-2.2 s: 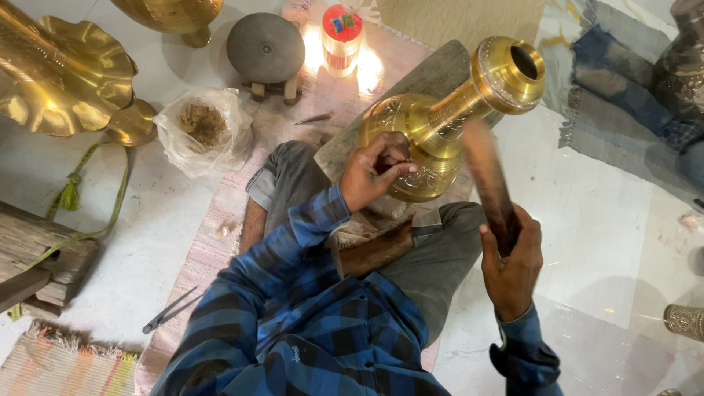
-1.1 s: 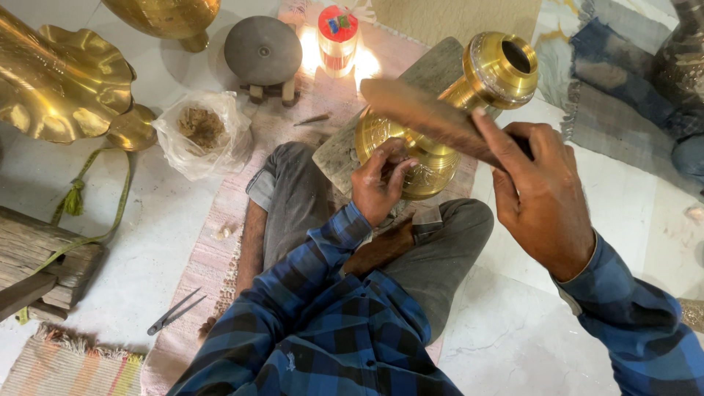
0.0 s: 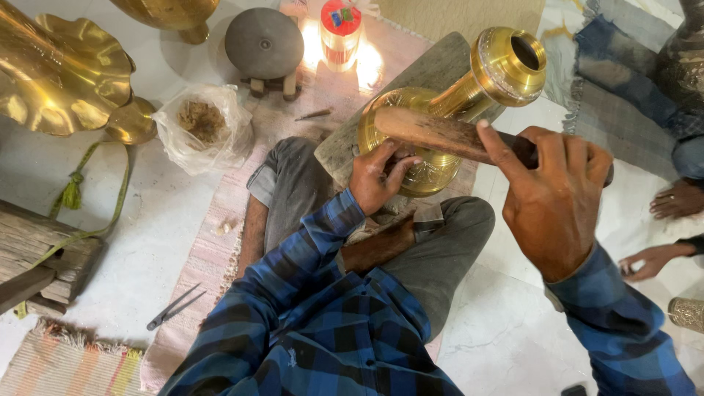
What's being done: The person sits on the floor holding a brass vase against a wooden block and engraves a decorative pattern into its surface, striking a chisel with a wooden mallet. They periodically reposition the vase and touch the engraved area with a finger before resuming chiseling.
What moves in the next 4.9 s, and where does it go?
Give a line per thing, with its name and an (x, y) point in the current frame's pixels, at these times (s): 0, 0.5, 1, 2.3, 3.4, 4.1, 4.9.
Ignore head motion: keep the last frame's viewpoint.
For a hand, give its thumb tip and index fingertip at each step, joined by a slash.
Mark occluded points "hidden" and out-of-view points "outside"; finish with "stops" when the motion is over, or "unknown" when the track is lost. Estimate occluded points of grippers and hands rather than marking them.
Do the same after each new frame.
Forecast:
flat wooden mallet: (473, 141) (466, 137) (461, 134) (495, 132) (480, 162) (465, 135) (463, 143)
small metal chisel: (396, 156) (397, 155) (400, 154) (423, 151) (408, 157) stops
left hand: (414, 160)/(410, 139) (412, 163)/(411, 135) (417, 164)/(421, 136) (420, 165)/(434, 137) (409, 167)/(409, 140) (413, 170)/(415, 154) (415, 167)/(426, 142)
right hand: (513, 164)/(490, 124) (511, 171)/(490, 126) (504, 168)/(490, 125) (505, 178)/(515, 131) (512, 190)/(502, 154) (488, 176)/(493, 132) (492, 175)/(498, 138)

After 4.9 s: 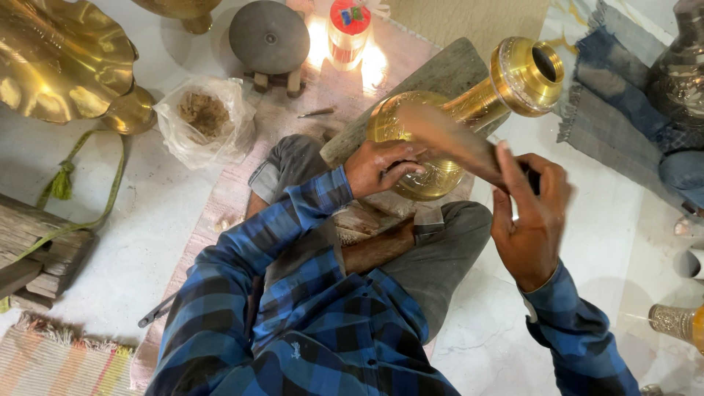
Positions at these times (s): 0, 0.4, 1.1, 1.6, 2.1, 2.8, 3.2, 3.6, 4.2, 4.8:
engraved brass vase: (453, 119) (454, 119) (452, 119) (450, 121) (450, 121) (443, 121) (440, 120) (438, 120) (443, 119) (433, 109)
flat wooden mallet: (468, 148) (466, 155) (468, 164) (481, 172) (508, 202) (484, 208) (469, 184) (464, 189) (460, 195) (459, 175)
small metal chisel: (409, 160) (410, 161) (412, 164) (417, 166) (425, 168) (353, 82) (358, 80) (367, 64) (373, 66) (359, 73)
left hand: (416, 169)/(428, 145) (417, 173)/(433, 153) (415, 174)/(432, 158) (407, 172)/(433, 160) (406, 174)/(435, 163) (366, 93)/(342, 63) (373, 89)/(352, 67) (381, 75)/(365, 52) (387, 78)/(374, 55) (374, 81)/(363, 68)
right hand: (494, 181)/(503, 145) (498, 190)/(498, 157) (497, 199)/(501, 169) (498, 203)/(511, 175) (496, 215)/(521, 189) (461, 208)/(463, 206) (452, 180)/(445, 180) (439, 193)/(439, 194) (448, 193)/(443, 190) (445, 176)/(441, 178)

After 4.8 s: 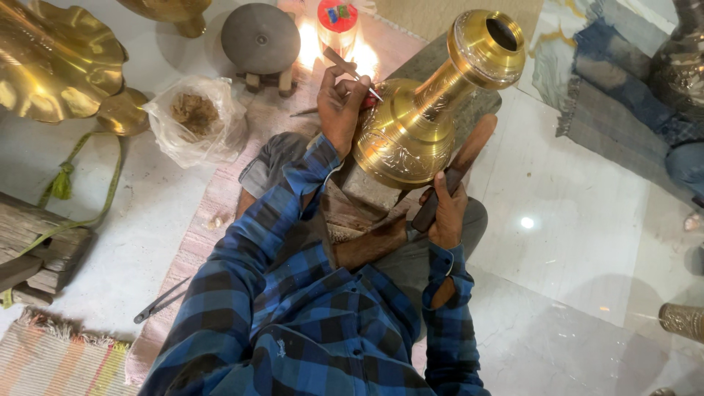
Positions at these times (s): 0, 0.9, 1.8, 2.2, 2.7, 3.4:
flat wooden mallet: (455, 172) (482, 189) (474, 162) (455, 162) (488, 178) (518, 197)
small metal chisel: (351, 72) (409, 161) (415, 163) (414, 165) (426, 167) (431, 169)
left hand: (366, 79)/(356, 67) (404, 171)/(428, 157) (399, 168)/(422, 154) (403, 171)/(431, 154) (406, 167)/(440, 156) (415, 175)/(450, 162)
right hand: (441, 172)/(438, 175) (466, 233)/(502, 201) (472, 214)/(498, 180) (473, 222)/(493, 185) (478, 227)/(510, 196) (476, 230)/(514, 205)

